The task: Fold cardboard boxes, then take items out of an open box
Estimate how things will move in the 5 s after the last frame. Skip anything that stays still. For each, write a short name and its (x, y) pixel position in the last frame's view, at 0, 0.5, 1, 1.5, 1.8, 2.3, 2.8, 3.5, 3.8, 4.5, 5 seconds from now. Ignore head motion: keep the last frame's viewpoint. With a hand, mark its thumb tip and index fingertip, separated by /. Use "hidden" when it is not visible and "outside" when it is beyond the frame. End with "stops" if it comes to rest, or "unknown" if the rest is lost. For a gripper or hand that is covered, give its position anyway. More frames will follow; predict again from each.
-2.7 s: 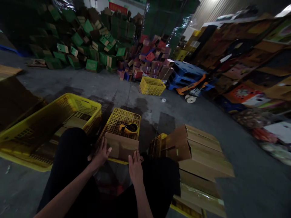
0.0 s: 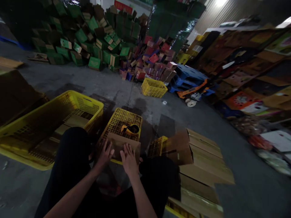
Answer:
left hand: (113, 150)/(112, 142) (125, 157)/(124, 147) (132, 161)/(139, 151) (134, 160)/(136, 149) (125, 158)/(125, 147) (114, 152)/(109, 140) (108, 143)/(110, 139) (109, 144)/(112, 139) (115, 151)/(114, 142) (132, 159)/(137, 149) (134, 159)/(139, 150)
right hand: (122, 151)/(124, 144) (135, 151)/(138, 147) (142, 149)/(138, 147) (142, 152)/(137, 151) (141, 153)/(138, 150) (129, 156)/(138, 152) (110, 155)/(118, 147) (112, 149)/(111, 140) (128, 152)/(129, 145) (136, 152)/(138, 146) (140, 149)/(139, 147)

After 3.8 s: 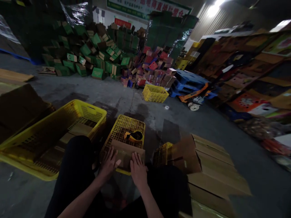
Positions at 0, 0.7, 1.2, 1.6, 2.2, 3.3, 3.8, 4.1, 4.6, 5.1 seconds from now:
left hand: (118, 160)/(117, 151) (136, 168)/(140, 157) (138, 168)/(142, 158) (140, 170)/(142, 158) (144, 165)/(145, 162) (112, 155)/(114, 146) (113, 153)/(113, 144) (112, 153)/(112, 144) (113, 156)/(115, 147) (114, 156)/(116, 147)
right hand: (131, 161)/(132, 153) (139, 160)/(141, 154) (144, 157)/(143, 155) (147, 163)/(142, 161) (148, 169)/(142, 167) (130, 177)/(129, 167) unknown

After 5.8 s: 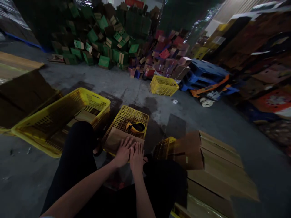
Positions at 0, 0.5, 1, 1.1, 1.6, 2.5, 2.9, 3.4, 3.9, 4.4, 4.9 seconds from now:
small brown cardboard box: (124, 144) (125, 144) (124, 145) (124, 145) (124, 145) (135, 145) (128, 139) (126, 140) (128, 139) stops
left hand: (130, 150)/(136, 142) (117, 143)/(118, 135) (116, 148)/(118, 140) (115, 150)/(119, 142) (114, 144)/(112, 135) (118, 141)/(122, 138) (115, 142)/(121, 133) (117, 143)/(122, 134) (129, 147)/(137, 138) (131, 148)/(137, 140) (134, 142)/(140, 135)
right hand: (133, 148)/(138, 142) (132, 148)/(138, 142) (117, 145)/(125, 139) (115, 144)/(122, 138) (130, 151)/(137, 146) (124, 147)/(136, 135) (114, 141)/(120, 131) (128, 150)/(133, 139) (134, 149)/(136, 138) (134, 139)/(137, 130) (137, 139)/(139, 130)

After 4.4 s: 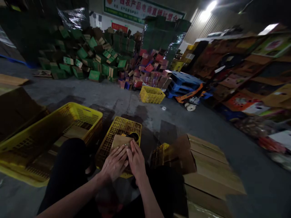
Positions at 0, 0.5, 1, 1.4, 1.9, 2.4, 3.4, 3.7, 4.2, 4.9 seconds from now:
left hand: (126, 160)/(131, 150) (128, 154)/(133, 145) (114, 152)/(117, 141) (110, 158)/(113, 148) (108, 160)/(111, 151) (109, 159)/(114, 148) (125, 166)/(130, 154) (127, 167)/(130, 154) (131, 156)/(135, 146) (123, 151)/(126, 142)
right hand: (128, 150)/(130, 140) (131, 150)/(132, 140) (130, 151)/(132, 141) (117, 153)/(124, 140) (105, 154)/(109, 141) (113, 165)/(116, 151) (131, 163)/(131, 154) (132, 156)/(130, 148) (140, 150)/(134, 143) (135, 151)/(132, 143)

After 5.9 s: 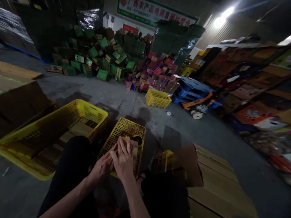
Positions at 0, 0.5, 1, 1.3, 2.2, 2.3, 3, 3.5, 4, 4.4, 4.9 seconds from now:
left hand: (115, 160)/(120, 147) (115, 161)/(119, 150) (127, 162)/(137, 151) (130, 162)/(138, 151) (134, 158)/(139, 151) (135, 156)/(139, 149) (118, 154)/(124, 143) (120, 158)/(123, 146) (115, 154)/(120, 143) (116, 154)/(121, 143) (129, 164)/(137, 153)
right hand: (112, 151)/(117, 141) (122, 169)/(125, 155) (133, 167)/(136, 154) (134, 172)/(136, 159) (141, 154)/(138, 146) (139, 155)/(137, 147) (136, 157)/(138, 147) (124, 153)/(128, 144) (118, 155)/(119, 143) (122, 165)/(124, 152) (129, 169)/(130, 157)

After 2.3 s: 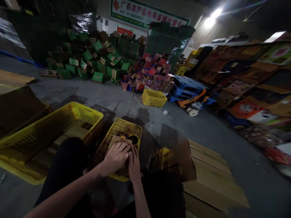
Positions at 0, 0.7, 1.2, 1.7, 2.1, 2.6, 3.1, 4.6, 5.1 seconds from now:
left hand: (127, 153)/(132, 146) (112, 152)/(117, 141) (113, 156)/(116, 144) (108, 152)/(113, 141) (110, 152)/(114, 141) (122, 160)/(129, 149) (122, 162)/(128, 151) (112, 157)/(113, 143) (107, 158)/(110, 144)
right hand: (132, 151)/(131, 144) (129, 154)/(131, 144) (117, 151)/(121, 142) (111, 152)/(112, 141) (115, 162)/(117, 149) (123, 166)/(123, 154) (128, 166)/(127, 158) (117, 161)/(124, 148) (103, 154)/(113, 143)

